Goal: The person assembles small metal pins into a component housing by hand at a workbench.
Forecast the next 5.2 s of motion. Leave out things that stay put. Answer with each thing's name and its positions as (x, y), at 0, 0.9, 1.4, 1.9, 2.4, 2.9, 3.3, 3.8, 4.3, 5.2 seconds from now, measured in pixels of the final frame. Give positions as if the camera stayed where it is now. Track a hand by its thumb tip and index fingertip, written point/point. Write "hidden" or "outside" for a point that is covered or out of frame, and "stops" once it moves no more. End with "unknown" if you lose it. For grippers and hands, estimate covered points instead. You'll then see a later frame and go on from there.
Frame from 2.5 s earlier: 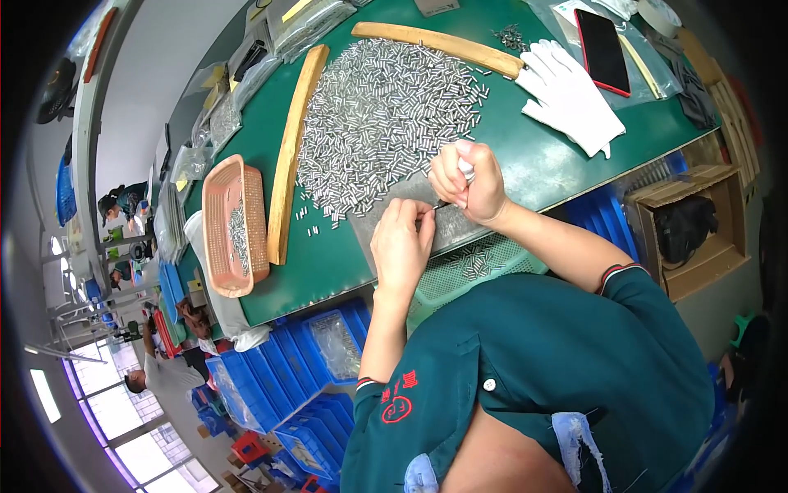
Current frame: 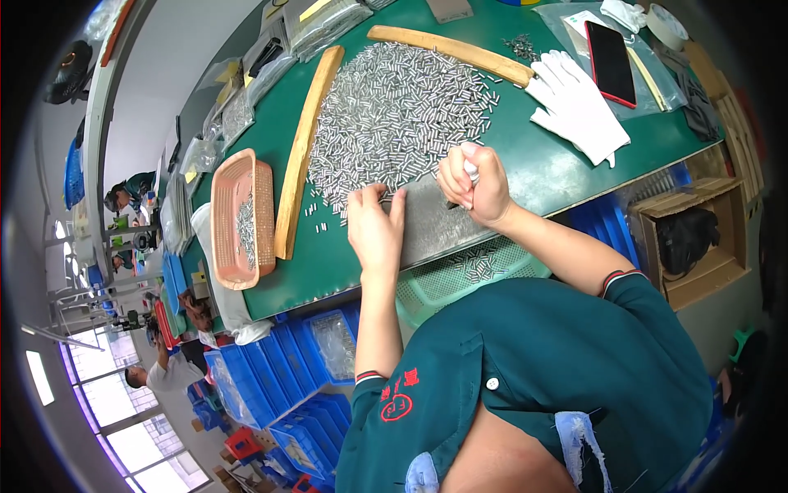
white-handled hand tool: (470, 171) (473, 172) (471, 173) (472, 172) (469, 176) (465, 193) (463, 186) (461, 199) (481, 166) (471, 181)
left hand: (394, 192)/(382, 189) (437, 216)/(431, 208) (439, 216)/(433, 210) (441, 217)/(438, 211) (440, 218)/(434, 217) (440, 218)/(434, 216) (438, 218)/(432, 214) (438, 217)/(431, 214) (449, 232)/(444, 224) (442, 208)/(435, 207)
right hand: (466, 141)/(473, 184) (467, 142)/(473, 185) (466, 142)/(471, 185) (466, 142)/(472, 183) (463, 144)/(470, 187) (458, 167)/(467, 204) (457, 162)/(463, 201) (458, 175)/(463, 209) (479, 136)/(479, 178) (471, 152)/(473, 193)

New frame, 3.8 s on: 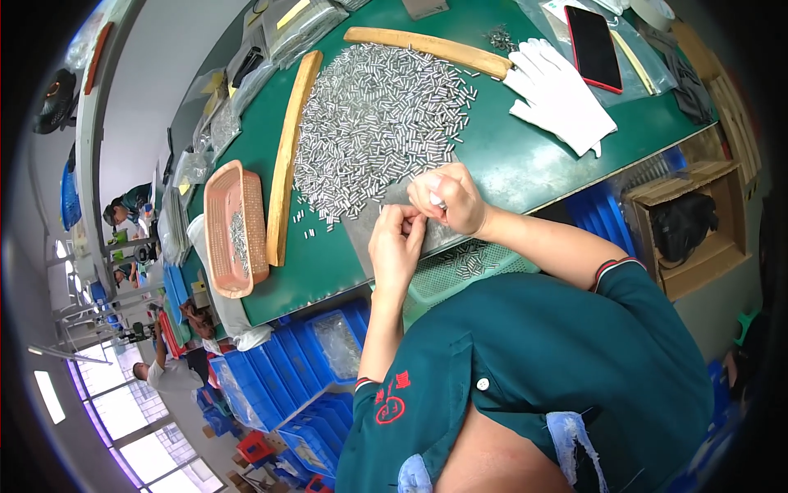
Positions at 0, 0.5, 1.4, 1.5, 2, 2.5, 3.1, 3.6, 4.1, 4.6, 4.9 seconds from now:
white-handled hand tool: (437, 201) (457, 166) (447, 183) (442, 184) (453, 166) (444, 178) (459, 160) (455, 163) (451, 172) stops
left hand: (421, 218)/(414, 215) (433, 233)/(427, 225) (424, 209)/(417, 209) (425, 208)/(417, 208) (427, 211)/(421, 209) (422, 216)/(416, 216) (430, 235)/(427, 228) (421, 195)/(415, 190) (417, 206)/(413, 201) (428, 215)/(421, 210) (425, 215)/(420, 209)
right hand: (431, 178)/(441, 211) (453, 136)/(456, 178) (444, 153)/(450, 194) (438, 158)/(447, 194) (447, 140)/(451, 181) (437, 151)/(446, 189) (456, 133)/(457, 174) (453, 133)/(455, 174) (446, 141)/(451, 182) unknown

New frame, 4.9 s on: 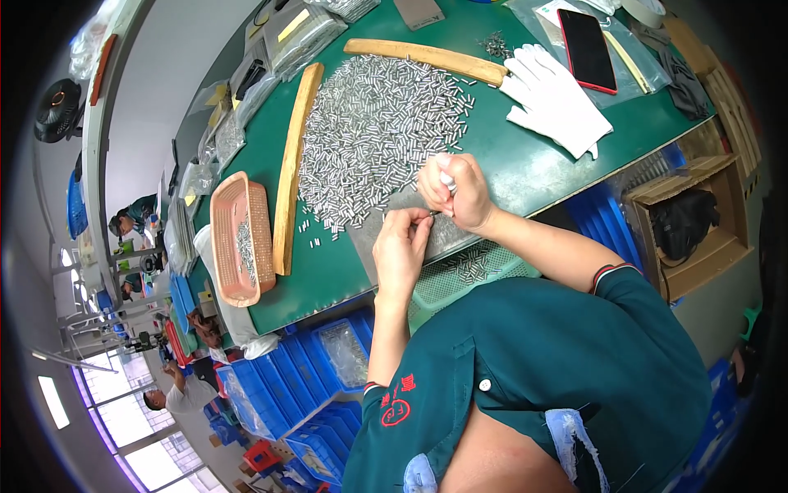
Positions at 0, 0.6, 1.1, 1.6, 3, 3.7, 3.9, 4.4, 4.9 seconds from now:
white-handled hand tool: (447, 181) (450, 182) (436, 198) (449, 177) (443, 188) (427, 218) (450, 179) (495, 164) (498, 160)
left hand: (428, 221)/(423, 216) (430, 220)/(422, 217) (430, 218)/(420, 215) (427, 227)/(425, 220) (428, 223)/(421, 221) (428, 222)/(421, 221) (430, 226)/(423, 225) (450, 194)/(445, 184) (407, 205)/(401, 199)
right hand: (439, 155)/(449, 195) (441, 153)/(451, 194) (430, 170)/(443, 207) (441, 148)/(451, 189) (434, 159)/(449, 199) (421, 192)/(441, 219) (444, 154)/(454, 195) (491, 133)/(494, 178) (493, 130)/(497, 172)

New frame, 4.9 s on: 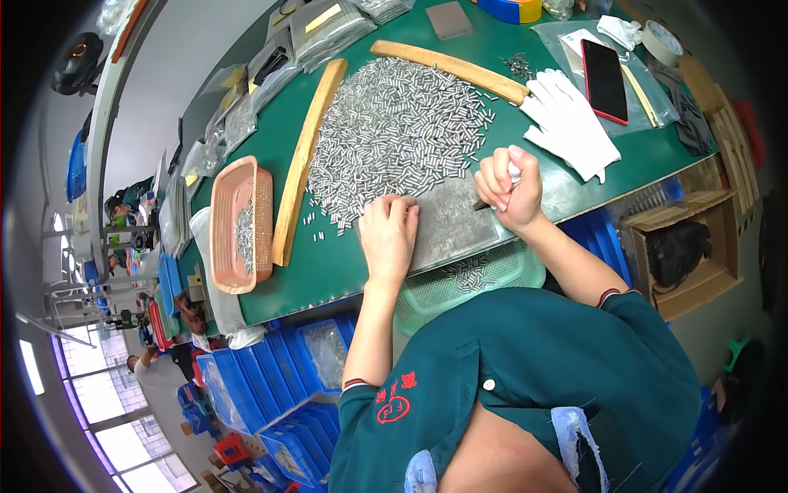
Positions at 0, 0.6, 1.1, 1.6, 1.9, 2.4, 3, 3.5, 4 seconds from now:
white-handled hand tool: (513, 174) (429, 196) (443, 197) (440, 201) (437, 202) (438, 202) (433, 208) (442, 195) (436, 199)
left hand: (416, 210)/(411, 203) (404, 244)/(396, 236) (414, 241)/(409, 231) (424, 240)/(418, 230) (424, 239)/(417, 231) (423, 239)/(418, 236) (422, 236)/(418, 237) (426, 243)/(425, 237) (421, 240)/(417, 236)
right hand: (512, 146)/(511, 186) (421, 168)/(435, 209) (436, 171)/(446, 211) (433, 176)/(444, 214) (430, 177)/(441, 215) (430, 176)/(441, 215) (424, 194)/(437, 225) (435, 169)/(445, 208) (429, 173)/(442, 212)

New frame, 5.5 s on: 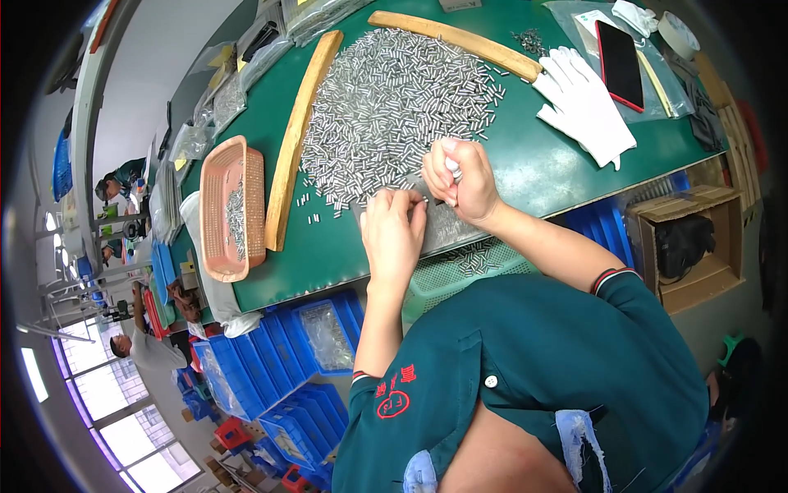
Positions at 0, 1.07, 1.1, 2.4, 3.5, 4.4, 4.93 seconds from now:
right hand: (447, 135)/(451, 178) (444, 144)/(454, 186) (445, 144)/(455, 186) (440, 150)/(450, 190) stops

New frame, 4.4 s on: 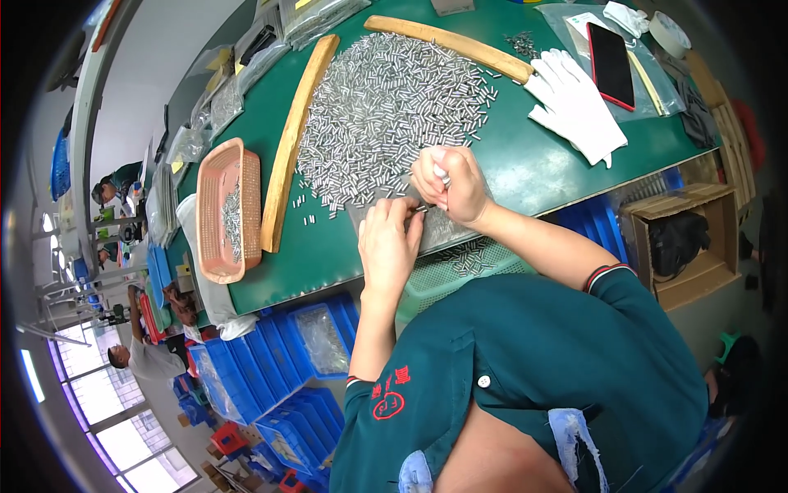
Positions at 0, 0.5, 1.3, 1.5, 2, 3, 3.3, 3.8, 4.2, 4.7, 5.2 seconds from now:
white-handled hand tool: (441, 174) (438, 175) (433, 189) (433, 183) (440, 174) (443, 172) (435, 187) (441, 175) (434, 188) (445, 169) (435, 177)
left hand: (417, 216)/(411, 208) (418, 217)/(412, 213) (422, 219)/(415, 217) (422, 219)/(415, 219) (399, 204)/(394, 198) (421, 213)/(416, 209) (421, 212)/(415, 209) (420, 213)/(415, 209) (420, 213)/(415, 209) (419, 220)/(423, 215) (417, 219)/(410, 217)
right hand: (435, 147)/(443, 186) (432, 149)/(442, 188) (425, 167)/(438, 201) (426, 159)/(438, 196) (433, 147)/(442, 186) (437, 146)/(446, 186) (432, 156)/(442, 194) (437, 151)/(443, 189) (429, 165)/(440, 198) (443, 143)/(447, 181) (428, 152)/(439, 191)

